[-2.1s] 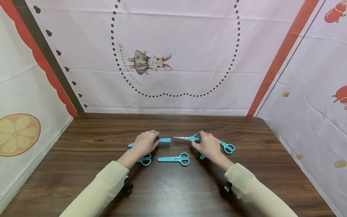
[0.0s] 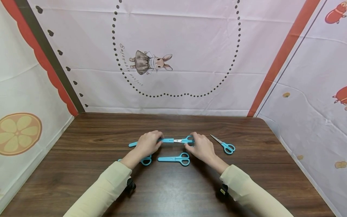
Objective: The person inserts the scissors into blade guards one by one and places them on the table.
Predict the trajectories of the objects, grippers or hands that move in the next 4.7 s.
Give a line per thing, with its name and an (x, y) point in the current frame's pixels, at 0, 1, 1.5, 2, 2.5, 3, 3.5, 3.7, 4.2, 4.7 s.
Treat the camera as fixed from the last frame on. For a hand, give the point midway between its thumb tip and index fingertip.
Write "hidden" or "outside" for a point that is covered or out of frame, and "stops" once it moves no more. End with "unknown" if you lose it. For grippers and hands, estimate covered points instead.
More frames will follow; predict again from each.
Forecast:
light blue blade guard: (165, 140) (167, 141) (168, 141) (169, 141) (170, 142) (170, 141) (171, 141) (172, 141) (172, 144) (171, 144)
left hand: (161, 141) (163, 142) (165, 142) (166, 142) (167, 143) (166, 143) (168, 142) (168, 142) (168, 144) (167, 145)

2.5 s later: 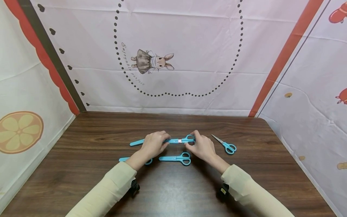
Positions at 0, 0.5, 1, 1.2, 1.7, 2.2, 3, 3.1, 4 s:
light blue blade guard: (171, 141) (172, 141) (173, 140) (174, 140) (174, 143) (174, 143) (176, 144) (176, 144) (179, 143)

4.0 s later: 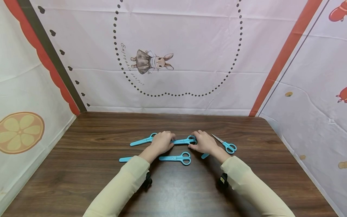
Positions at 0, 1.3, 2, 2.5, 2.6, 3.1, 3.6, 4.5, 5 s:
light blue blade guard: (205, 156) (205, 156) (205, 156) (205, 156) (205, 156) (205, 156) (205, 156) (205, 156) (210, 151)
left hand: (173, 143) (173, 144) (172, 144) (177, 147) (179, 148) (188, 149) (194, 152) (203, 151) (206, 153)
right hand: (188, 141) (188, 141) (191, 140) (196, 140) (198, 140) (208, 139) (218, 139) (224, 144) (226, 146)

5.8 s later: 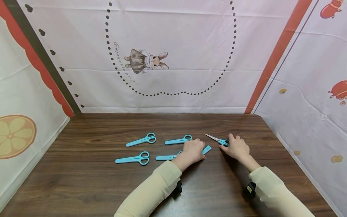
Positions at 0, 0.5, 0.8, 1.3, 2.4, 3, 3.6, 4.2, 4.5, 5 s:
light blue scissors: (222, 142) (223, 140) (223, 140) (221, 138) (208, 137) (202, 138) (196, 140) (192, 143) (191, 144) (188, 143)
light blue blade guard: (206, 150) (205, 151) (206, 152) (205, 151) (190, 150) (173, 143) (163, 142) (162, 143) (163, 143) (165, 144)
left hand: (203, 154) (200, 154) (198, 153) (198, 152) (185, 149) (169, 143) (159, 143) (158, 143) (159, 144) (161, 145)
right hand: (224, 144) (226, 142) (226, 142) (225, 140) (210, 138) (204, 138) (198, 140) (193, 142) (192, 142) (189, 142)

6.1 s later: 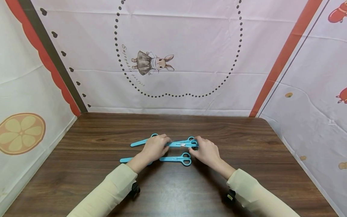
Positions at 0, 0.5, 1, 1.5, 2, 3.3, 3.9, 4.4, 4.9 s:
light blue scissors: (189, 145) (189, 145) (188, 143) (188, 143) (188, 143) (191, 146) (199, 145) (206, 147) (210, 148)
light blue blade guard: (172, 145) (173, 145) (174, 144) (175, 143) (177, 144) (180, 147) (187, 147) (195, 148) (200, 149)
left hand: (168, 145) (169, 146) (170, 145) (171, 145) (173, 144) (176, 148) (183, 148) (190, 150) (195, 150)
right hand: (190, 144) (190, 143) (190, 142) (189, 142) (189, 141) (192, 145) (200, 144) (206, 146) (211, 147)

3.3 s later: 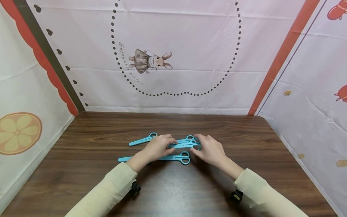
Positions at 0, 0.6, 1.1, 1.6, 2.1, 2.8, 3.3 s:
light blue scissors: (190, 145) (197, 144) (204, 145) (209, 147) (211, 149) stops
light blue blade guard: (179, 146) (186, 146) (194, 147) (199, 148) (202, 150) stops
left hand: (174, 147) (181, 147) (189, 149) (194, 149) (197, 152) stops
right hand: (191, 144) (198, 143) (205, 144) (210, 146) (213, 148) stops

